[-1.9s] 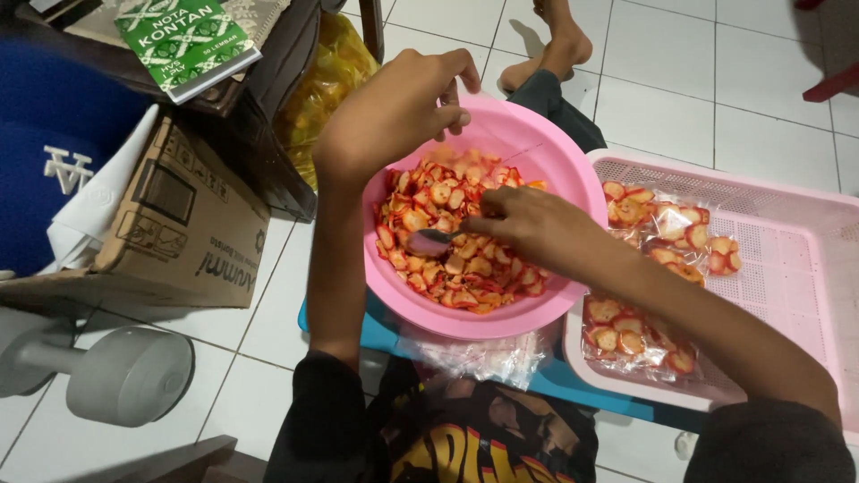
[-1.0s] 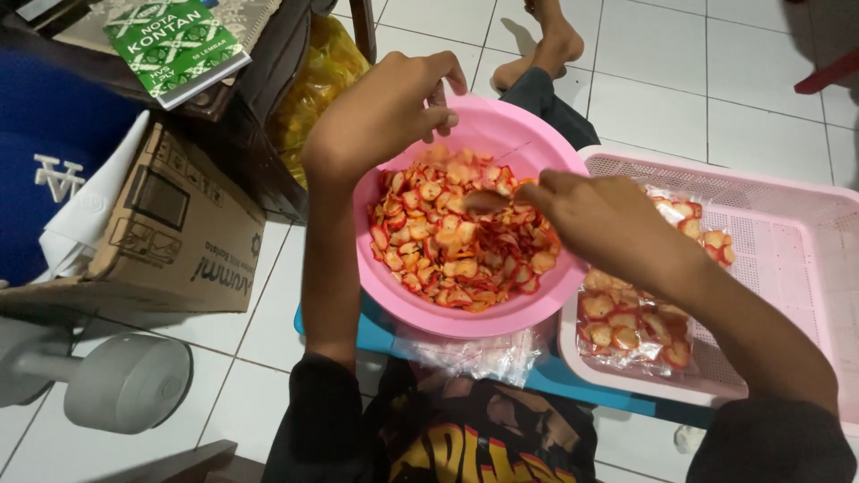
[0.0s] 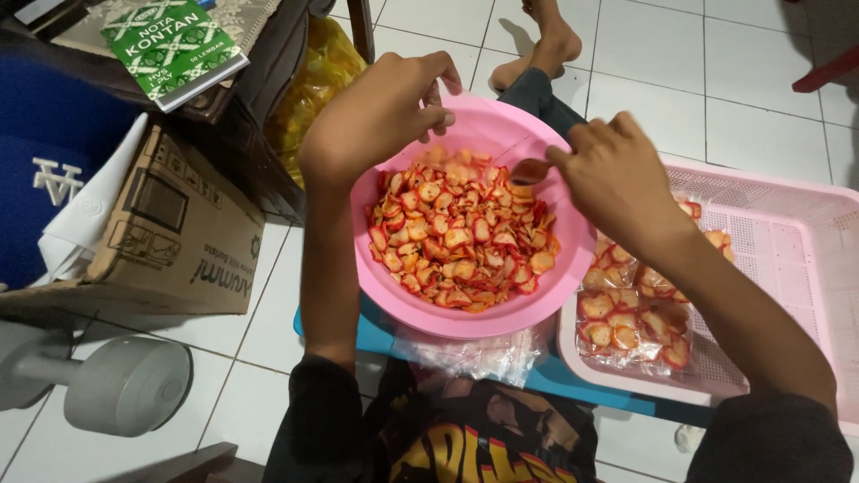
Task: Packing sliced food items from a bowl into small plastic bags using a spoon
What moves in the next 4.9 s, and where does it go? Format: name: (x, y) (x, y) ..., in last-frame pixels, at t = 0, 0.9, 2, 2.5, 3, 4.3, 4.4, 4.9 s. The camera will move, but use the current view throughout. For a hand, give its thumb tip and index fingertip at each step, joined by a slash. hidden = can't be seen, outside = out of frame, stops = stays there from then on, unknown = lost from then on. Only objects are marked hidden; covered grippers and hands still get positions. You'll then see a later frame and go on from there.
metal spoon: (534, 169) (467, 204) (516, 224) (504, 229) (513, 200) (505, 195) (499, 199) (485, 194)
right hand: (560, 167)/(554, 155) (532, 208)/(494, 191) (575, 222)/(544, 203) (557, 222)/(531, 212) (570, 193)/(546, 180) (557, 199)/(537, 180) (553, 201)/(526, 180) (537, 193)/(511, 180)

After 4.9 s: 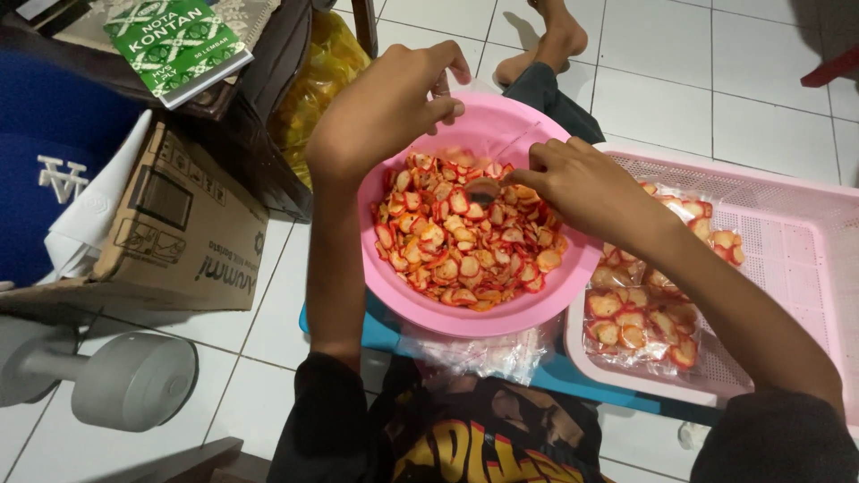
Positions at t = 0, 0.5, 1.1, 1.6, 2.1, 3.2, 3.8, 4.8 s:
metal spoon: (489, 189) (477, 192) (561, 133) (579, 121) (576, 129) (589, 115) (517, 194) (577, 214)
small clear plastic bag: (483, 129) (479, 131) (491, 97) (503, 86) (515, 97) (479, 97) (469, 103) (450, 171)
red-edged food slice: hidden (451, 198) (525, 134) (543, 124) (559, 138) hidden hidden hidden
left hand: (456, 111)/(461, 82) (455, 111)/(460, 83) (460, 84)/(466, 47) (475, 80)/(488, 42) (476, 80)/(489, 54) (431, 96)/(448, 74) (429, 95)/(439, 72) (417, 198)/(414, 176)
right hand: (541, 188)/(515, 174) (525, 195)/(504, 180) (639, 147)/(606, 128) (670, 132)/(628, 114) (676, 143)/(632, 122) (679, 124)/(645, 106) (554, 194)/(547, 182) (638, 240)/(614, 214)

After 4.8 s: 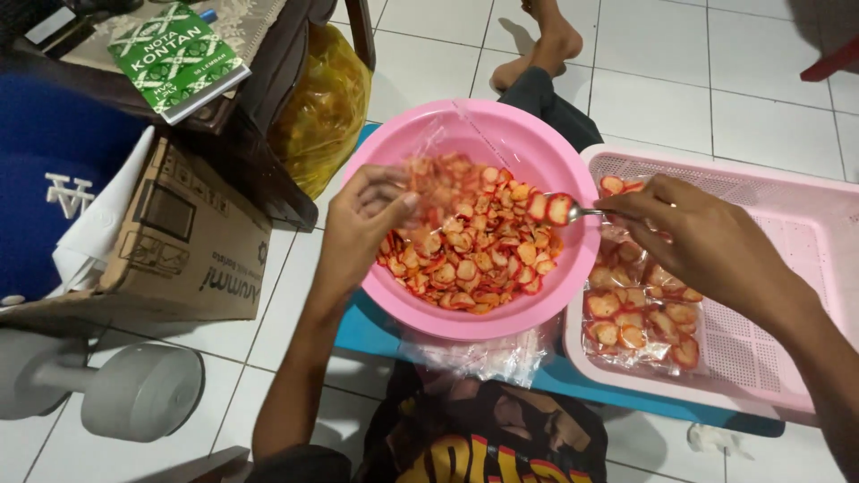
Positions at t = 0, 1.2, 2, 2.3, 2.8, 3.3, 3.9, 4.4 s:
metal spoon: (574, 211) (543, 206) (555, 203) (529, 231) (489, 222) (492, 222) (501, 223) (499, 222)
small clear plastic bag: (446, 172) (471, 227) (474, 219) (461, 204) (474, 233) (480, 225) (496, 219) (488, 222)
left hand: (414, 199)/(411, 178) (446, 222)/(447, 215) (441, 207)/(445, 215) (425, 202)/(425, 193) (460, 231)/(455, 209) (464, 232)/(455, 188) (464, 227)/(444, 169) (452, 214)/(454, 210)
right hand: (635, 235)/(611, 209) (596, 231)/(584, 205) (614, 209)/(595, 197) (588, 229)/(569, 218) (509, 247)/(505, 227) (518, 236)/(519, 238) (542, 205)/(554, 174) (528, 239)/(523, 193)

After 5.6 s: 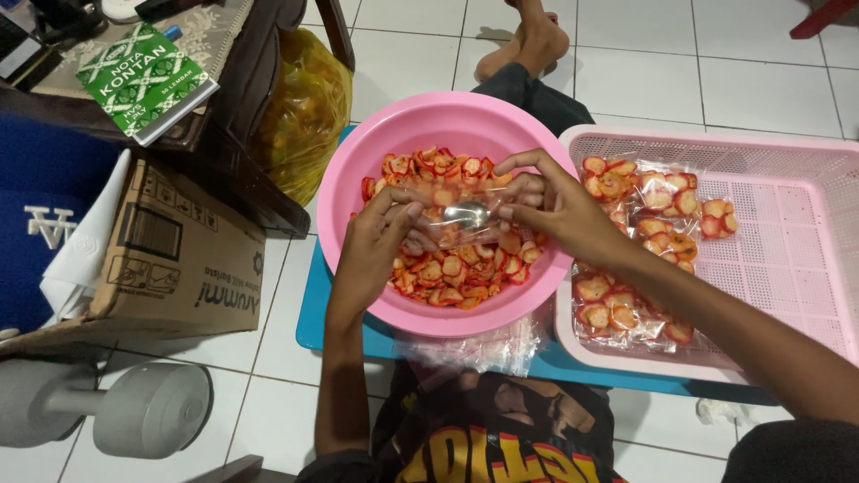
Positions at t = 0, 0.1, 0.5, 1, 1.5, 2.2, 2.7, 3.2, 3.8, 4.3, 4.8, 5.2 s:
metal spoon: (471, 215) (471, 216) (471, 214) (471, 214) (472, 214) (481, 214) (471, 214) (472, 227) (462, 234) (462, 212) (468, 239) (471, 217)
small clear plastic bag: (460, 215) (460, 215) (464, 215) (465, 222) (470, 209) (478, 197) (456, 187) (453, 181) (450, 178) (441, 171) stops
left hand: (416, 205)/(428, 204) (416, 205)/(427, 202) (441, 222)/(435, 168) (467, 261)/(456, 177) (454, 239)/(449, 175) (451, 233)/(441, 172) (437, 222)/(423, 163) (430, 215)/(415, 159) (429, 211)/(412, 158) (424, 208)/(403, 155) stops
right hand: (507, 211)/(503, 164) (505, 215)/(503, 163) (497, 223)/(496, 163) (502, 217)/(496, 164) (508, 202)/(514, 161) (539, 164)/(536, 141) (518, 221)/(513, 205) (522, 226)/(501, 215) (516, 234)/(493, 227) (523, 221)/(498, 208) (514, 234)/(504, 225) (516, 219)/(505, 208)

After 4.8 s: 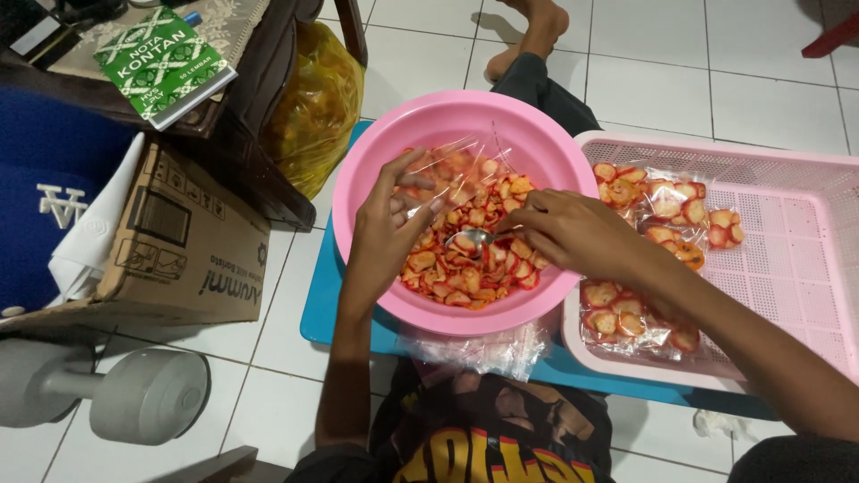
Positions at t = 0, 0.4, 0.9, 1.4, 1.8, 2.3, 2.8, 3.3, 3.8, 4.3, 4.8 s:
metal spoon: (479, 237) (484, 215) (510, 209) (529, 172) (539, 136) (541, 134) (489, 228) (459, 231) (431, 252) (449, 254) (482, 234)
small clear plastic bag: (456, 169) (455, 168) (451, 178) (456, 186) (456, 179) (431, 144) (441, 160) (445, 160) (444, 162) (441, 159) (438, 158)
left hand: (439, 204)/(420, 150) (437, 202)/(418, 149) (437, 204)/(419, 155) (450, 220)/(439, 166) (431, 204)/(415, 146) (392, 188)/(357, 130) (410, 193)/(371, 134) (409, 193)/(378, 138) stops
right hand: (526, 235)/(516, 226) (530, 220)/(519, 208) (558, 196)/(547, 192) (570, 181)/(554, 159) (592, 143)/(585, 135) (588, 145)/(582, 133) (541, 219)/(530, 212) (530, 239)/(500, 222) (508, 242)/(472, 235) (502, 255)/(466, 249) (546, 248)/(508, 230)

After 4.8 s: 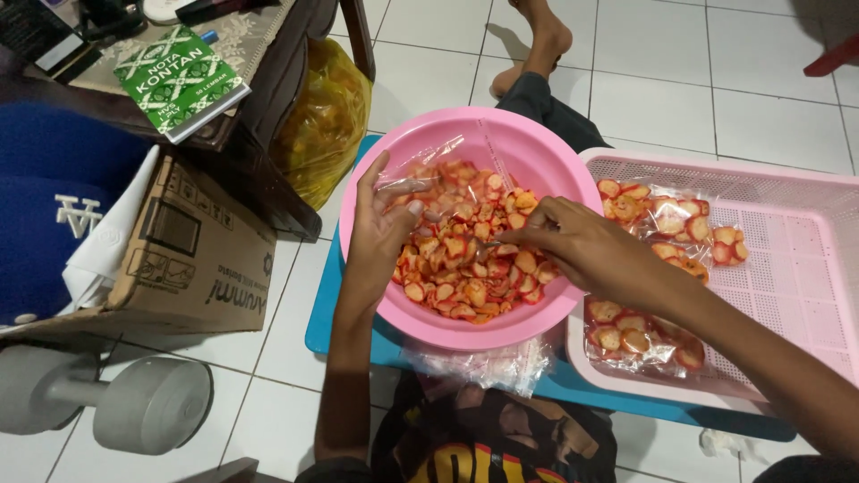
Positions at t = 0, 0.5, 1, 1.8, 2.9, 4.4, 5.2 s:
metal spoon: (486, 246) (502, 235) (537, 180) (537, 182) (499, 202) (488, 212) (497, 199)
small clear plastic bag: (443, 172) (446, 173) (455, 193) (444, 191) (474, 202) (475, 203) (469, 199)
left hand: (414, 205)/(382, 154) (413, 205)/(381, 153) (434, 217)/(410, 160) (425, 209)/(426, 172) (433, 216)/(440, 187) (433, 217)/(438, 189) (421, 216)/(429, 189)
right hand: (549, 261)/(511, 243) (576, 231)/(541, 222) (596, 202)/(572, 176) (611, 192)/(594, 180) (577, 207)/(552, 204) (568, 215)/(545, 212) (583, 206)/(558, 201)

